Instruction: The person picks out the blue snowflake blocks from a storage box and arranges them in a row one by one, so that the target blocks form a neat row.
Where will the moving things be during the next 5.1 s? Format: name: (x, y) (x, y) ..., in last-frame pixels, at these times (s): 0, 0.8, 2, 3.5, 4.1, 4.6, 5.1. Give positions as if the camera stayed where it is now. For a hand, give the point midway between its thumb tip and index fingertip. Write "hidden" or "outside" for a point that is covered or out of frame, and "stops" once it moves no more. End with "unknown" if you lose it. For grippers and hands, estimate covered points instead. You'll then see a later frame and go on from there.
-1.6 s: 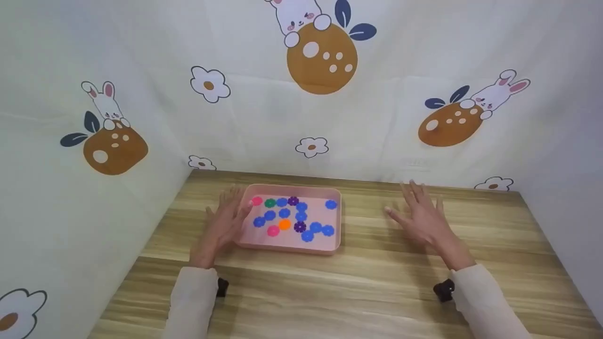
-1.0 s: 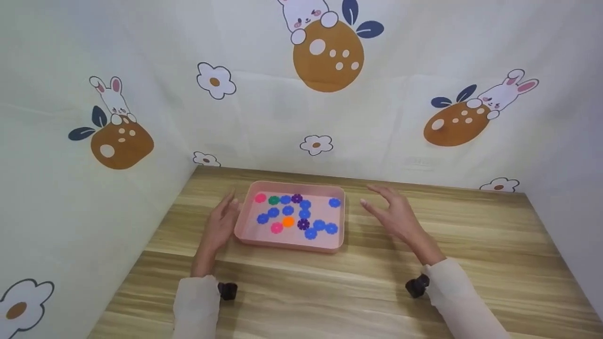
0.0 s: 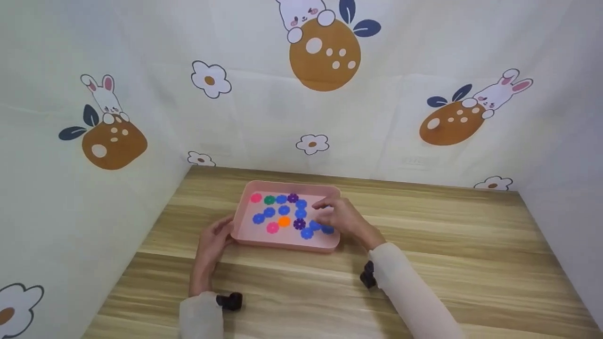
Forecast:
blue snowflake block: (315, 225) (315, 224) (316, 221) (355, 216) stops
right hand: (310, 217) (309, 227) (311, 222) (350, 216) (308, 220) (297, 236) (296, 239)

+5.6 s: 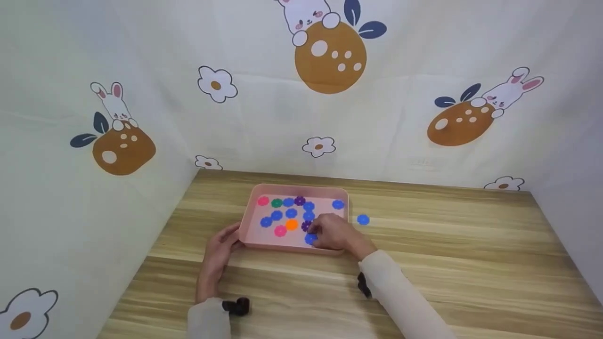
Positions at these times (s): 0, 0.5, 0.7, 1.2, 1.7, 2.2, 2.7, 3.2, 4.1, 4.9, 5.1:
blue snowflake block: (311, 239) (311, 236) (313, 229) (342, 213) (373, 211) (376, 220) stops
right hand: (306, 241) (307, 239) (310, 232) (338, 217) (372, 214) (376, 223) (373, 221) (345, 214) (327, 233) (326, 230) (326, 226)

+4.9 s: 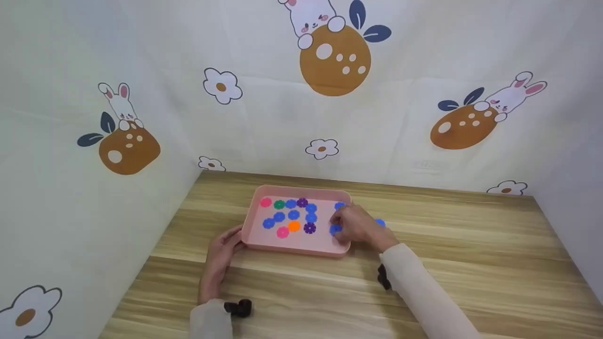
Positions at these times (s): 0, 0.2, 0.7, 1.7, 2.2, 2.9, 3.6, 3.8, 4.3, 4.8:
blue snowflake block: (335, 229) (336, 225) (352, 213) (394, 219) (392, 224) stops
right hand: (328, 232) (329, 228) (346, 216) (387, 222) (386, 227) (347, 202) (334, 208) (333, 208) (333, 209) (333, 213)

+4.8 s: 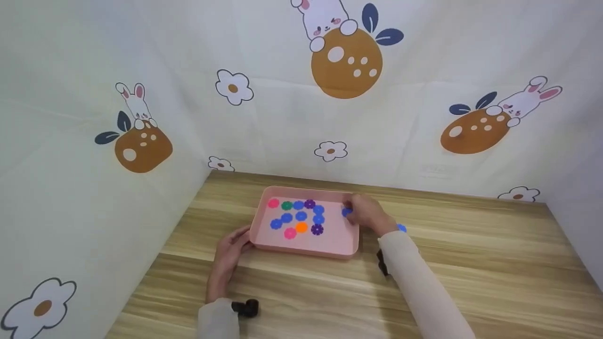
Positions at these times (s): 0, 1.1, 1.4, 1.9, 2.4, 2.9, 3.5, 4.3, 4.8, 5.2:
blue snowflake block: (347, 212) (347, 211) (355, 203) (382, 206) (406, 217) (414, 228) stops
right hand: (341, 215) (342, 213) (349, 207) (376, 210) (400, 218) (408, 230) (406, 230) (342, 205) (318, 217) (315, 222)

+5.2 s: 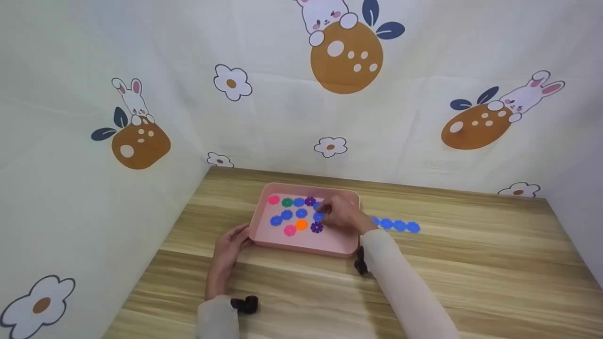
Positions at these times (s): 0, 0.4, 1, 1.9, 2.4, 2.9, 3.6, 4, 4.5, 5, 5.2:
blue snowflake block: (318, 217) (318, 216) (317, 217) (331, 205) (362, 204) (396, 206) (428, 223) (429, 229) stops
right hand: (314, 219) (312, 219) (311, 220) (327, 210) (359, 208) (394, 211) (425, 226) (425, 234) (417, 226) (370, 197) (353, 194)

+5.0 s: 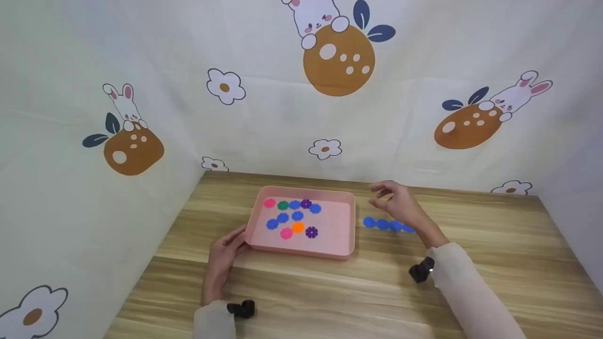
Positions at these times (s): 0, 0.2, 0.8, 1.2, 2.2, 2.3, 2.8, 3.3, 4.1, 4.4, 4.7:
blue snowflake block: (315, 208) (315, 208) (315, 208) (315, 208) (314, 206) (314, 206) (315, 206) (313, 209) (320, 204) (330, 197) (346, 195)
right hand: (366, 198) (348, 196) (318, 195) (313, 202) (310, 208) (310, 208) (309, 208) (308, 211) (313, 207) (325, 202) (342, 200)

